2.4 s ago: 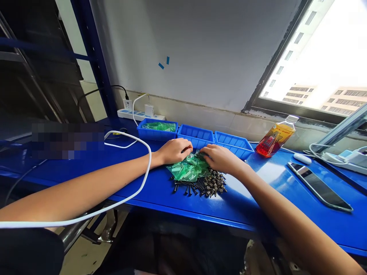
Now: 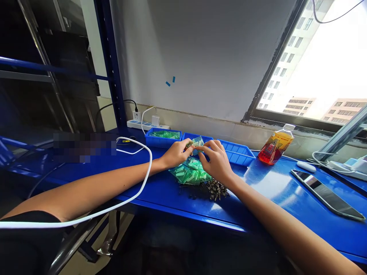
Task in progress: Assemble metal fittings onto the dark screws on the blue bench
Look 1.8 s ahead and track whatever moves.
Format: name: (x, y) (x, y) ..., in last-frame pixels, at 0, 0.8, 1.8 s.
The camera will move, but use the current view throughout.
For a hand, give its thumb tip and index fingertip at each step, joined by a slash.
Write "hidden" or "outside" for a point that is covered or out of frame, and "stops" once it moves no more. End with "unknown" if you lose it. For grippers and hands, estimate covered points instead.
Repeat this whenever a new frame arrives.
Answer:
small green plastic bag: (197, 144) (189, 136) (175, 136)
left hand: (195, 145)/(194, 150) (182, 136)/(189, 128) (171, 136)/(175, 134)

